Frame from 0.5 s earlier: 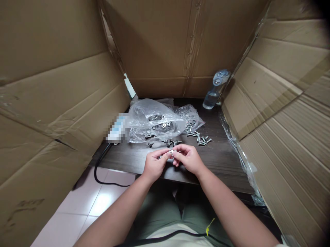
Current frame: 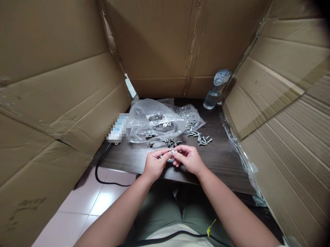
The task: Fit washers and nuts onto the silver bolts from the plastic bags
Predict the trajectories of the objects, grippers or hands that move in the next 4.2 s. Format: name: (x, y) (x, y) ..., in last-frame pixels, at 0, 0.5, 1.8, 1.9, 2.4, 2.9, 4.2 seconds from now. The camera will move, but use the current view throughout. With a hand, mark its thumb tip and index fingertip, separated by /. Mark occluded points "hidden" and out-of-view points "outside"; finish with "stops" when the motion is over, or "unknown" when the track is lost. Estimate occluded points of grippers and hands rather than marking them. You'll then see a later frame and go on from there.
left hand: (172, 153)/(173, 150) (171, 153)/(173, 151) (172, 153)/(172, 149) (172, 153)/(172, 149) (170, 152)/(171, 148) (171, 153)/(173, 149) (174, 159)/(179, 153)
right hand: (172, 153)/(172, 154) (172, 152)/(172, 154) (173, 151)/(173, 155) (172, 154)/(172, 151) (173, 151)/(172, 152) (174, 148)/(173, 157) (175, 151)/(177, 160)

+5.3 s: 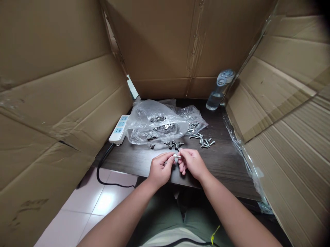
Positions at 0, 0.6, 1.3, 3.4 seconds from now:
silver bolt with washer and nut: (176, 156) (169, 151) hidden hidden
silver bolt: hidden hidden (162, 157) (157, 149)
handful of silver bolts: hidden (155, 155) (159, 161) (147, 156)
left hand: (174, 157)/(177, 155) (154, 145)/(159, 146) (154, 147)/(165, 146) (155, 149)/(156, 149)
right hand: (179, 149)/(179, 160) (172, 151)/(170, 154) (170, 162)/(165, 157) (161, 128)/(161, 127)

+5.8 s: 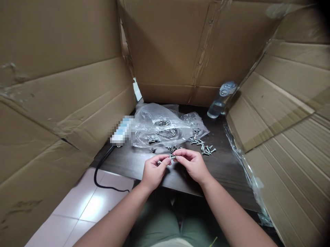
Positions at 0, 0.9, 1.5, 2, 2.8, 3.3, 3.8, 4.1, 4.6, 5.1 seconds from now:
right hand: (177, 158)/(174, 156) (176, 159)/(173, 159) (175, 157)/(175, 164) (176, 159)/(175, 161) (175, 164)/(173, 163) (178, 157)/(175, 161) (178, 155)/(176, 167) (176, 164)/(174, 160) (177, 164)/(174, 158) (178, 161)/(175, 155)

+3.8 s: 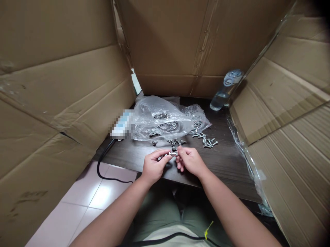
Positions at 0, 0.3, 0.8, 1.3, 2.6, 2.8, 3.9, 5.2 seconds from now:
right hand: (178, 148)/(176, 159) (176, 157)/(174, 153) (176, 156)/(174, 150) (177, 153)/(175, 147) (175, 156)/(173, 153) (178, 146)/(177, 159) (176, 149)/(177, 161) (175, 153)/(174, 153)

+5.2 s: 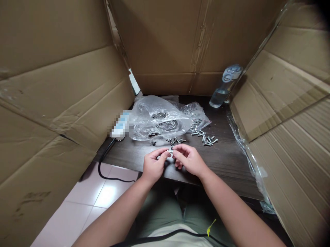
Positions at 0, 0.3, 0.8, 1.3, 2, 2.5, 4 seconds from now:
right hand: (172, 152)/(172, 152) (171, 153)/(173, 157) (171, 155)/(171, 153) (172, 156)/(171, 151) (172, 151)/(174, 159) (172, 154)/(172, 156) (172, 156)/(172, 152)

